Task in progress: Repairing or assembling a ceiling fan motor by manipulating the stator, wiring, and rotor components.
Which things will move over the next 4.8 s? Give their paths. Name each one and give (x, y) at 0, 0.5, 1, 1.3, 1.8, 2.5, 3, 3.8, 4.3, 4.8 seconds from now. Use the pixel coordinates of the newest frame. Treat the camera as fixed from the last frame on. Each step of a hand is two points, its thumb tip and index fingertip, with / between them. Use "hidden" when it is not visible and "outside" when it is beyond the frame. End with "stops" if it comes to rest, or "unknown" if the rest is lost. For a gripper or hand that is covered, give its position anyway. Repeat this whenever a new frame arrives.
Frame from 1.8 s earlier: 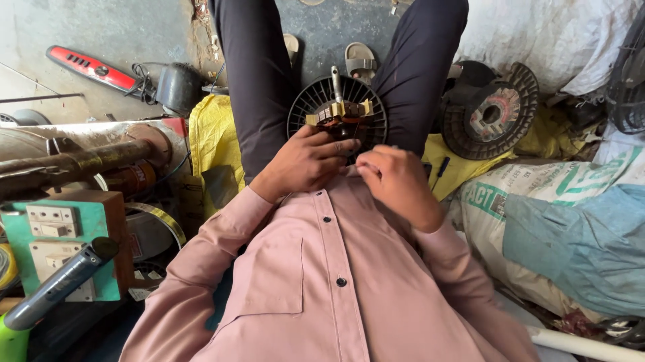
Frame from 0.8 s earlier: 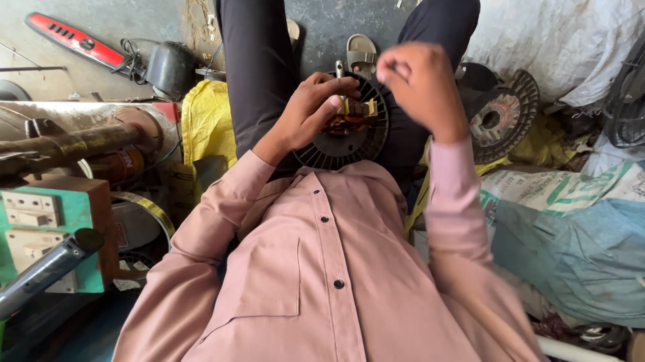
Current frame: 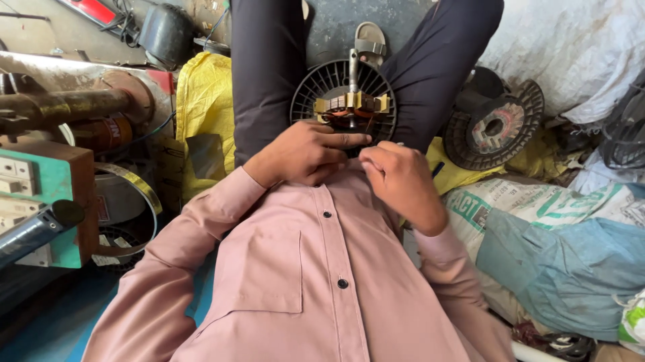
thin copper winding wire: (362, 159) (360, 68) (388, 66) (387, 109) (361, 140) (363, 54) (397, 74) (364, 137) (357, 74) (373, 55)
left hand: (333, 170)/(340, 164) (338, 150)/(338, 150) (351, 85)/(367, 68) (362, 96)/(376, 80) (331, 89)/(335, 86) (326, 136)/(333, 136) (353, 77)/(369, 58) (338, 70)/(345, 66) (332, 143)/(342, 139) (337, 85)/(338, 62)
right hand: (366, 159)/(365, 152) (362, 64)/(360, 60) (391, 59)/(390, 58) (387, 107)/(391, 105) (365, 140)/(369, 133) (367, 51)/(367, 48) (403, 69)/(406, 68) (366, 134)/(368, 133) (361, 76)/(367, 76) (375, 54)/(376, 51)

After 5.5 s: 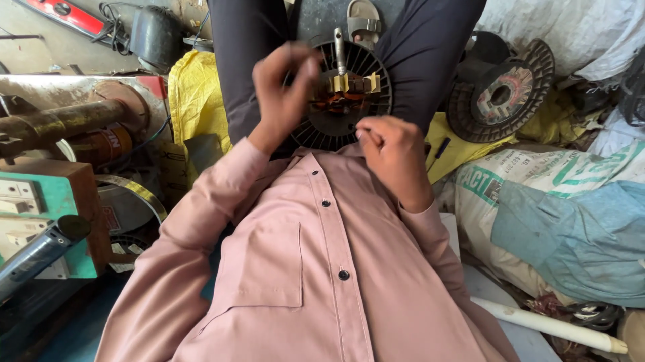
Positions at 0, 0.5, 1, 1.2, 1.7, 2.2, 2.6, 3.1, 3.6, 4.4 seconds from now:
thin copper winding wire: (357, 131) (351, 68) (357, 41) (382, 50) (355, 128) (343, 66) (348, 39) (380, 90) (352, 156) (375, 45)
left hand: (313, 62)/(317, 60) (336, 146)/(342, 139) (332, 86)/(334, 58) (344, 55)/(360, 39) (325, 64)/(335, 56) (335, 144)/(339, 138) (322, 102)/(323, 102) (339, 62)/(359, 47) (337, 166)/(347, 157) (344, 80)/(360, 49)
right hand: (360, 130)/(361, 125) (356, 64)/(357, 67) (361, 38)/(361, 37) (385, 46)/(385, 47) (361, 127)/(362, 123) (347, 64)/(353, 69) (352, 36)/(348, 34) (385, 89)/(386, 87) (356, 157)/(356, 155) (379, 40)/(378, 42)

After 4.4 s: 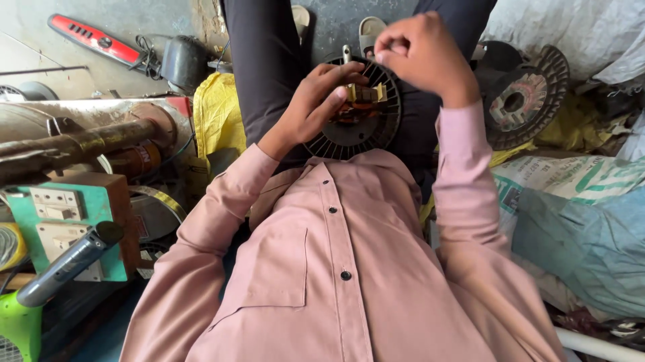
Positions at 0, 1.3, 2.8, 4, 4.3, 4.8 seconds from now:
thin copper winding wire: (377, 56) (343, 65) (345, 77) (350, 125) (349, 52) (339, 77)
fan stator with steel shaft: (352, 98) (338, 109) (343, 105) (341, 98) stops
left hand: (345, 90)/(359, 60) (321, 114)/(320, 109) (343, 145)/(342, 139) (344, 161)/(341, 153) (340, 148)/(341, 145) (331, 145)/(328, 139)
right hand: (380, 52)/(380, 53) (348, 65)/(346, 61) (351, 81)/(350, 76) (354, 124)/(366, 130) (354, 48)/(349, 52) (343, 75)/(345, 78)

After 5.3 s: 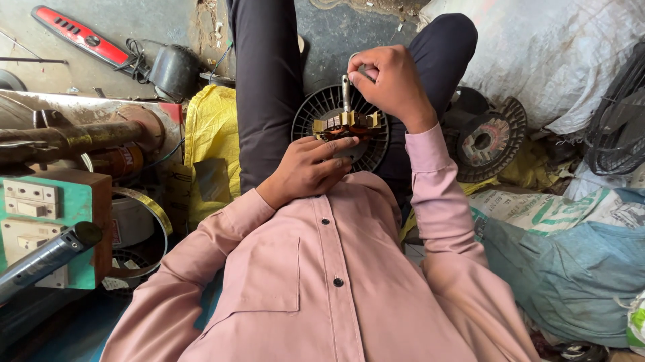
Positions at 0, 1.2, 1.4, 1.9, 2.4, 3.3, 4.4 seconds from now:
thin copper winding wire: (350, 74) (372, 131) (354, 120) (359, 174) (364, 94) (386, 80) (354, 91)
left hand: (348, 171)/(346, 163) (347, 137)/(339, 102) (353, 127)/(348, 93) (344, 152)/(340, 138) (342, 168)/(346, 157) (351, 115)/(361, 79) (339, 148)/(343, 148)
right hand: (352, 74)/(353, 73) (375, 130)/(378, 127) (351, 118)/(356, 115) (355, 172)/(361, 168) (362, 91)/(370, 96) (388, 76)/(389, 81) (360, 84)/(351, 82)

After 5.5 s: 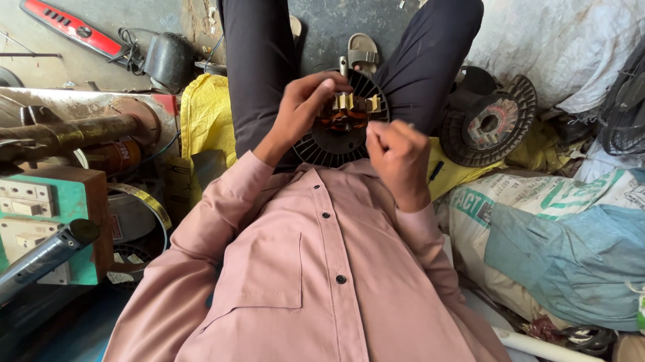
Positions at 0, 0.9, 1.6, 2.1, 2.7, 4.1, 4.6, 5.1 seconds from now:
thin copper winding wire: (368, 128) (357, 71) (377, 121) (380, 118) (359, 154) (365, 128) (352, 129) (345, 66)
fan stator with steel shaft: (347, 106) (349, 111) (352, 111) (352, 111) (342, 115) (339, 112) stops
left hand: (330, 83)/(345, 82) (328, 122)/(330, 115) (344, 85)/(356, 82) (342, 92)/(355, 87) (342, 145)/(351, 135) (325, 78)/(341, 65) (322, 162)/(338, 157) (328, 114)/(333, 84)
right hand: (370, 128)/(372, 126) (359, 68)/(359, 65) (380, 118)/(384, 119) (383, 117)/(387, 117) (361, 155)/(360, 150) (368, 126)/(371, 124) (352, 125)/(363, 131) (346, 64)/(347, 61)

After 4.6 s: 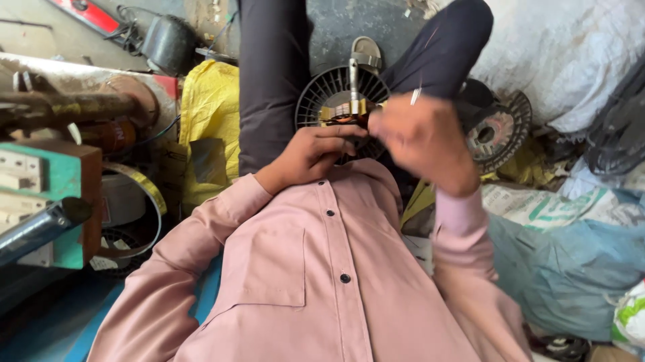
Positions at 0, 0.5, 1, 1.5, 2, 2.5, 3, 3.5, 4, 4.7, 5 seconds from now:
thin copper winding wire: (370, 126) (362, 63) (375, 130) (367, 128) (375, 75) (372, 62) (374, 126) (359, 115) (361, 72) (356, 165) (358, 82)
left hand: (333, 156)/(350, 153) (347, 108)/(354, 79) (347, 79)/(363, 77) (340, 170)/(344, 164) (342, 169)/(346, 163) (320, 123)/(323, 115) (346, 81)/(361, 72) (339, 163)/(344, 158) (349, 107)/(352, 79) (333, 147)/(338, 142) (338, 157)/(345, 143)
right hand: (371, 121)/(381, 128) (363, 62)/(365, 58) (377, 128)/(380, 125) (371, 129)/(373, 129) (378, 72)/(377, 69) (376, 59)/(376, 58) (376, 124)/(379, 121) (364, 113)/(368, 117) (364, 72)/(363, 66) (358, 163)/(358, 159) (360, 73)/(361, 77)

